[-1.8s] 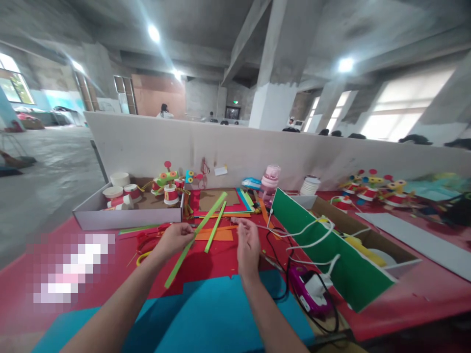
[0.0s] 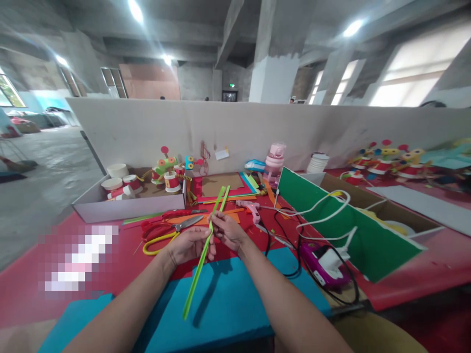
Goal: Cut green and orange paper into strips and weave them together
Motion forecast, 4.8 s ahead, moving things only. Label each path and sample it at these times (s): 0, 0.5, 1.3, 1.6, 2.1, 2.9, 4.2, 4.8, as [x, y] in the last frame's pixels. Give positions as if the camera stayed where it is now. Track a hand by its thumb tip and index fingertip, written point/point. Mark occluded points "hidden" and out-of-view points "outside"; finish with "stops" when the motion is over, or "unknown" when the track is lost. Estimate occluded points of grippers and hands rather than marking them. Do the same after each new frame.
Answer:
light green paper strip: [206, 246] [208, 234] [204, 262] [202, 255] [226, 195] [247, 196] [206, 216] [191, 222]
left hand: [211, 230]/[213, 241] [215, 232]/[220, 245] [205, 223]/[212, 223] [190, 208]/[198, 212] [195, 207]/[196, 208] [206, 212]/[207, 213] [199, 202]/[204, 206] [194, 214]/[193, 219]
right hand: [211, 217]/[211, 220] [216, 211]/[216, 217] [195, 248]/[204, 256] [193, 247]/[199, 257] [230, 201]/[230, 210] [236, 200]/[229, 209] [204, 221]/[199, 235] [201, 229]/[198, 217]

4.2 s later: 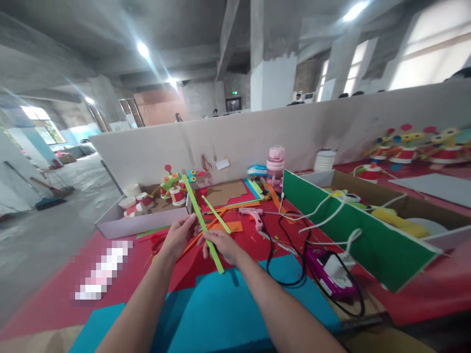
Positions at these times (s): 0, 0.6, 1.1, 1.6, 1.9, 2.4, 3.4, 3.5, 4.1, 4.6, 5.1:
light green paper strip: [204, 227] [191, 234] [195, 229] [194, 221] [204, 221] [209, 220] [215, 226] [215, 226] [214, 227] [205, 238] [199, 230]
left hand: [196, 215]/[202, 218] [194, 227]/[194, 231] [204, 234]/[202, 238] [202, 230]/[201, 235] [206, 231]/[205, 239] [207, 229]/[210, 237] [213, 239]/[210, 242] [213, 239]/[210, 242] [212, 238]/[208, 243] [211, 237]/[210, 243] [197, 235]/[199, 238]
right hand: [202, 232]/[198, 247] [201, 240]/[197, 229] [201, 238]/[196, 237] [198, 240]/[201, 240] [205, 230]/[208, 231] [208, 229]/[213, 229] [220, 215]/[220, 223] [220, 215]/[220, 223] [219, 215]/[219, 223] [211, 222]/[207, 226] [203, 233]/[196, 225]

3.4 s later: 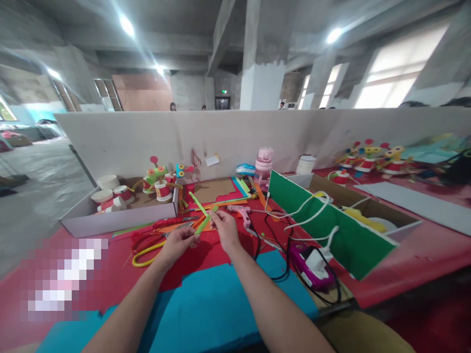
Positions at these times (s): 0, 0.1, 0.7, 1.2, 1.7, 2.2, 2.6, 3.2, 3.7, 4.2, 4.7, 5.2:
light green paper strip: [205, 223] [205, 223] [204, 224] [194, 235] [187, 226] [191, 228] [187, 221] [185, 224] [187, 225] [190, 224] [187, 225] [200, 216]
left hand: [203, 236]/[198, 239] [202, 236]/[199, 239] [201, 235]/[196, 240] [200, 234]/[198, 240] [185, 231]/[187, 235] [189, 226]/[186, 209] [195, 229]/[197, 226] [184, 221]/[185, 224] [192, 227]/[193, 226] [188, 223]/[188, 221] [185, 223]/[186, 222] [158, 247]/[159, 245]
right hand: [211, 211]/[210, 219] [211, 211]/[210, 220] [211, 211]/[209, 219] [201, 218]/[196, 223] [192, 230]/[185, 222] [200, 226]/[197, 228] [192, 228]/[191, 230] [195, 230]/[192, 224] [194, 225]/[191, 221] [192, 225]/[193, 227] [188, 227]/[191, 231] [202, 220]/[203, 221]

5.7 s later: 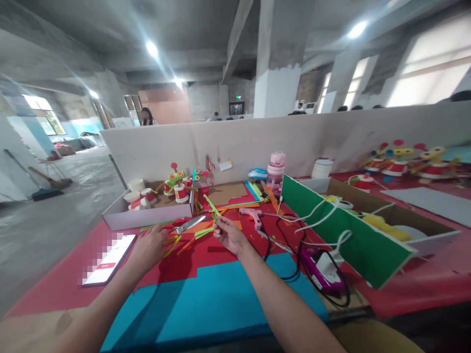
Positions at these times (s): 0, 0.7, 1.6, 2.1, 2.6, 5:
light green paper strip: [215, 220] [209, 221] [196, 232] [199, 242] [204, 240] [209, 238]
orange paper strip: [191, 242] [191, 242] [191, 242] [191, 242] [191, 242] [224, 234]
scissors with yellow and red handles: [177, 231] [185, 260] [180, 255] [169, 231] [181, 225] [175, 229]
left hand: [162, 243]/[166, 242] [190, 273]/[204, 257] [188, 261]/[201, 253] [169, 238]/[169, 229] [185, 231]/[185, 234] [199, 224]/[198, 225]
right hand: [216, 221]/[217, 222] [213, 221]/[213, 224] [204, 229]/[206, 233] [209, 237]/[207, 239] [211, 225]/[210, 229] [226, 212]/[218, 224]

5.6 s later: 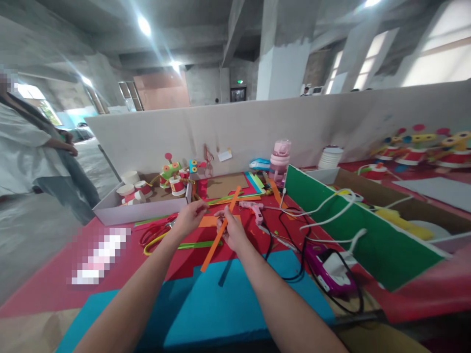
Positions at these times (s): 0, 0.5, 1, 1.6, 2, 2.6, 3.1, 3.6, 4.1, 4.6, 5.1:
orange paper strip: [222, 229] [224, 217] [218, 218] [214, 221] [212, 221] [211, 244] [216, 235] [216, 238] [217, 239] [218, 240] [197, 217]
left hand: [206, 210]/[210, 209] [214, 234]/[218, 236] [211, 232]/[209, 241] [211, 227]/[206, 240] [211, 226]/[211, 236] [203, 221]/[203, 223] [203, 220]/[205, 222] [205, 221]/[207, 222] [205, 223]/[207, 224] [204, 222]/[205, 224] [178, 206]/[178, 207]
right hand: [226, 205]/[217, 216] [222, 207]/[217, 216] [213, 212]/[207, 222] [230, 203]/[208, 212] [214, 211]/[207, 216] [201, 225]/[202, 237] [205, 219]/[209, 223] [205, 221]/[211, 223] [204, 221]/[212, 224] [202, 224]/[210, 225] [206, 219]/[205, 227]

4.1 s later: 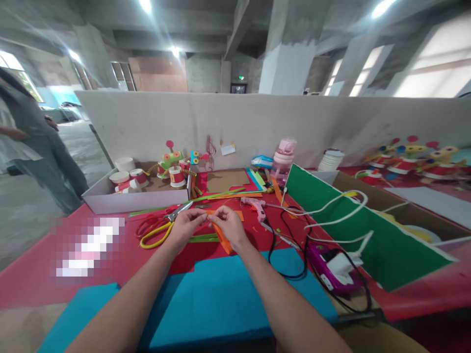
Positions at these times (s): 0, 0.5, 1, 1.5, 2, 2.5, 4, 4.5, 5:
orange paper strip: [220, 233] [220, 234] [199, 209] [205, 203] [229, 207] [220, 206] [205, 210] [215, 210] [225, 223]
left hand: [210, 216]/[210, 217] [208, 215]/[208, 217] [181, 197]/[180, 198] [182, 197]/[180, 199] [212, 214]/[209, 214] [209, 214]/[205, 214] [198, 207]/[196, 211] [180, 217]/[174, 217] [158, 231]/[159, 216]
right hand: [209, 215]/[215, 217] [207, 217]/[213, 219] [211, 212]/[209, 220] [230, 201]/[228, 207] [212, 206]/[203, 207] [237, 196]/[228, 197] [205, 218]/[201, 205] [216, 209]/[213, 213] [223, 206]/[219, 209]

